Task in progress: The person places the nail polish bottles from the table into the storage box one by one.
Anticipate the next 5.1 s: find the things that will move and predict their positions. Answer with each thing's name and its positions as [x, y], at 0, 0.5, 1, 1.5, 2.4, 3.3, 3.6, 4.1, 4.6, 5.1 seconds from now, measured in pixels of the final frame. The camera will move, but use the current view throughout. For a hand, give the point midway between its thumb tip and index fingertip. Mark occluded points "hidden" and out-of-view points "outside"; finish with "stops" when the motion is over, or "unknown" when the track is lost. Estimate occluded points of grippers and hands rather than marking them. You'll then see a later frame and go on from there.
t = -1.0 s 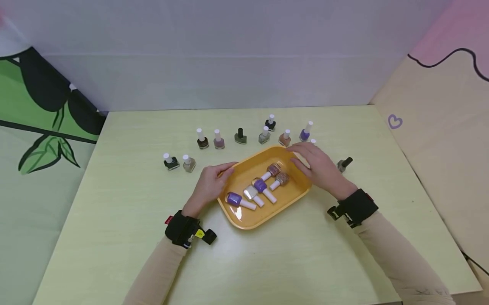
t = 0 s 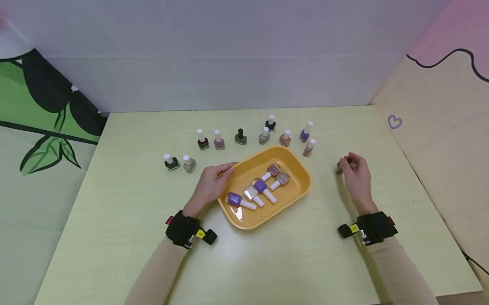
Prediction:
gray nail polish bottle with black cap: [342, 165] [343, 165] [349, 156] [349, 144] [296, 161] [277, 188] [278, 190] [281, 191] [282, 193] [287, 192]
right hand: [339, 156] [336, 159] [342, 150] [341, 137] [282, 162] [271, 189] [269, 191] [270, 195] [271, 196] [272, 175]

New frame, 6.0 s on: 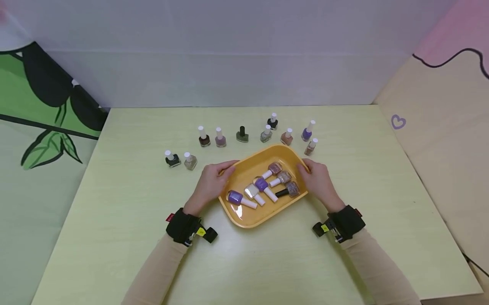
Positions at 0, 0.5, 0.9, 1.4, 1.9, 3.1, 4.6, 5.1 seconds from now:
black nail polish bottle with white cap: [172, 158] [172, 158] [172, 158] [172, 158] [171, 158] [170, 147] [243, 175] [245, 181]
left hand: [230, 164] [229, 163] [202, 154] [161, 149] [166, 156] [166, 147] [239, 178] [236, 185]

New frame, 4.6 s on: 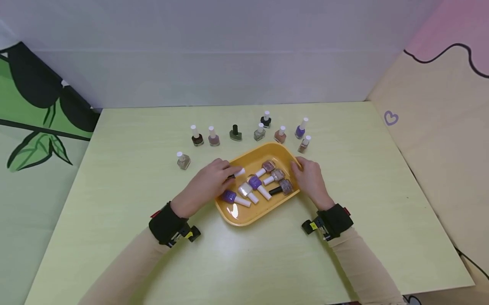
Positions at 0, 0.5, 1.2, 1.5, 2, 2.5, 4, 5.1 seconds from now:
silver glitter nail polish bottle: [183, 160] [183, 160] [183, 160] [183, 160] [183, 160] [183, 160] [184, 154] [239, 189]
left hand: [232, 177] [230, 184] [229, 184] [231, 177] [202, 156] [176, 150] [176, 154] [233, 192]

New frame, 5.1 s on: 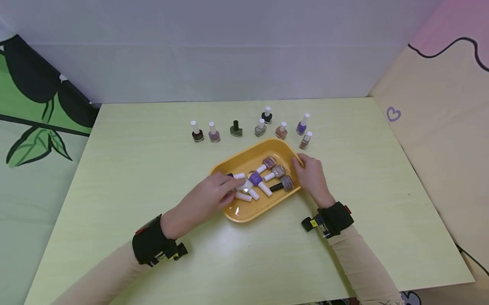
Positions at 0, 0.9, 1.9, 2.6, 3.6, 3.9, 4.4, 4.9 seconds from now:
silver glitter nail polish bottle: [240, 186] [251, 206] [245, 210] stops
dark brown nail polish bottle: [197, 132] [197, 132] [197, 132] [197, 132] [197, 132] [197, 131] [196, 131] [197, 120]
left hand: [233, 189] [242, 211] [245, 200] [201, 126] [188, 122] [194, 127] [193, 127] [194, 117]

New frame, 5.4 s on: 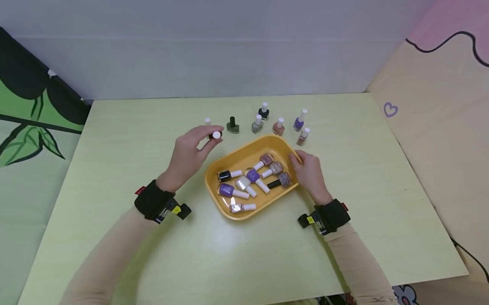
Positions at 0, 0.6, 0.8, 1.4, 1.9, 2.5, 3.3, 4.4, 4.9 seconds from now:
dark brown nail polish bottle: [214, 136] hidden hidden hidden hidden hidden [236, 191] stops
left hand: [215, 136] [233, 179] [234, 186] [235, 195] [234, 196] [235, 194] [211, 154] [213, 161] [213, 161]
right hand: [282, 153] [282, 153] [282, 153] [282, 153] [282, 154] [282, 153] [282, 153] [281, 155] [299, 141]

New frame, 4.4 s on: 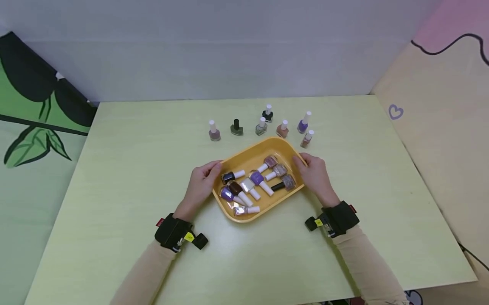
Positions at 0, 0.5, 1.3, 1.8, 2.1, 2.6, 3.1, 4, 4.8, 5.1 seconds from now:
pink glitter nail polish bottle: [307, 139] [307, 139] [307, 138] [309, 138] [308, 132] [293, 136] [275, 160] [274, 168] stops
right hand: [285, 157] [303, 143] [299, 140] [300, 140] [298, 135] [285, 141] [269, 163] [264, 169] [279, 133] [300, 115]

